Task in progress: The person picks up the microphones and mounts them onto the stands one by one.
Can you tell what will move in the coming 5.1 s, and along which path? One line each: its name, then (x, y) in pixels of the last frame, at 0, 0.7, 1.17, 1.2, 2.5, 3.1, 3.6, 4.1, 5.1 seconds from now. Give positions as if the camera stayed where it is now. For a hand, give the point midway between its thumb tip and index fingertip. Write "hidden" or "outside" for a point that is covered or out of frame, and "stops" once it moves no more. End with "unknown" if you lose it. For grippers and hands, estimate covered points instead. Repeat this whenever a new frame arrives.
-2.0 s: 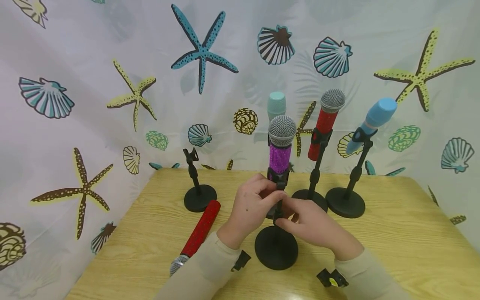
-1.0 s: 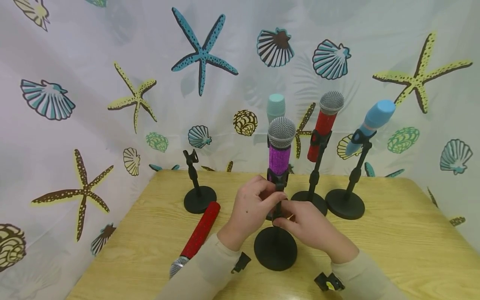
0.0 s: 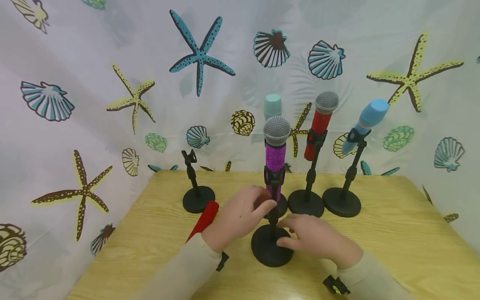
purple glitter microphone: (275, 157) (263, 155) (238, 147) (236, 146) (228, 131) stops
black microphone stand: (273, 223) (263, 219) (242, 206) (241, 205) (232, 183) stops
red glitter microphone: (201, 225) (201, 225) (201, 225) (201, 225) (201, 225) (201, 225) (179, 245) (195, 224) (225, 184)
black microphone stand: (195, 185) (195, 185) (195, 185) (195, 185) (195, 185) (195, 185) (195, 185) (194, 185) (201, 212)
left hand: (274, 200) (260, 242) (240, 235) (239, 234) (234, 207) (207, 193) (183, 188) (193, 171) (204, 194)
right hand: (278, 233) (273, 243) (255, 229) (254, 228) (243, 207) (226, 211) (199, 228) (215, 218) (237, 191)

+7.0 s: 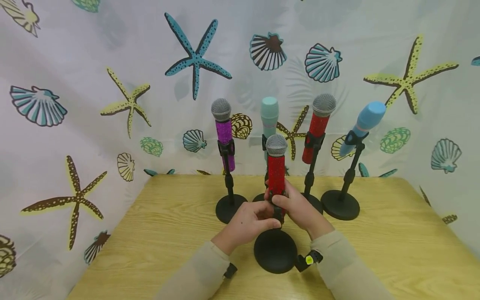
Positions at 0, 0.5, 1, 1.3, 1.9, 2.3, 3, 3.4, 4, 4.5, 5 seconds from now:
red glitter microphone: (277, 173) (278, 176) (278, 186) (279, 185) (280, 184) (279, 185) (279, 185) (279, 185) (290, 187) (288, 186) (284, 185)
right hand: (269, 188) (269, 188) (266, 192) (267, 191) (286, 218) (280, 246) (280, 248) (280, 248) (283, 251) (280, 242) (279, 240)

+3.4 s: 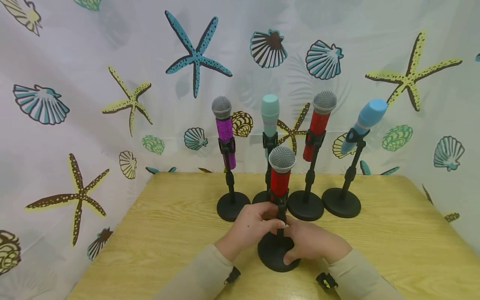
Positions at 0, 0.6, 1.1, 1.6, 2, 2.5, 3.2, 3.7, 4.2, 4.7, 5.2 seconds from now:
red glitter microphone: (280, 182) (291, 184) (289, 184) (285, 183) (283, 182) (282, 182) (284, 182) (284, 182) (285, 182) (280, 171) (281, 154)
left hand: (284, 216) (281, 217) (281, 217) (283, 216) (284, 215) (285, 215) (283, 213) (283, 212) (285, 212) (284, 205) (285, 191)
right hand: (281, 246) (284, 248) (281, 240) (280, 238) (278, 238) (278, 238) (280, 237) (282, 222) (284, 222) (279, 220) (280, 222)

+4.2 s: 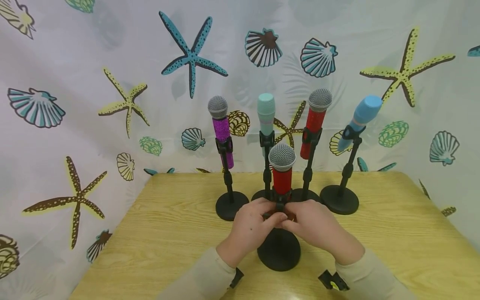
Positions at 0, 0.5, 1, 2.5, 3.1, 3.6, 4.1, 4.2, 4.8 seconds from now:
red glitter microphone: (282, 180) (277, 169) (278, 153) stops
left hand: (283, 210) (281, 203) (282, 189) (282, 191) (282, 190) (282, 191) (281, 193) stops

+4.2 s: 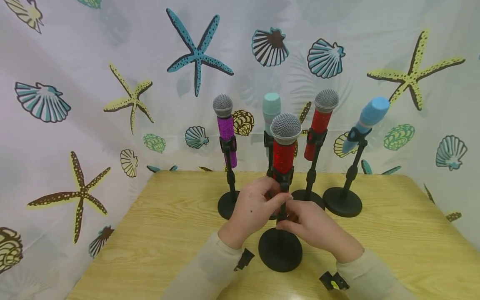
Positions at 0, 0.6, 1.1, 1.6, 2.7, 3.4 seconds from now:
red glitter microphone: (283, 156) (282, 156) (281, 156) (282, 155) (184, 151) (179, 132)
black microphone stand: (281, 230) (281, 231) (280, 230) (281, 228) (198, 214) (191, 188)
left hand: (285, 193) (284, 195) (284, 193) (273, 235) (205, 244) (197, 216)
right hand: (278, 219) (276, 219) (277, 221) (290, 247) (216, 240) (205, 213)

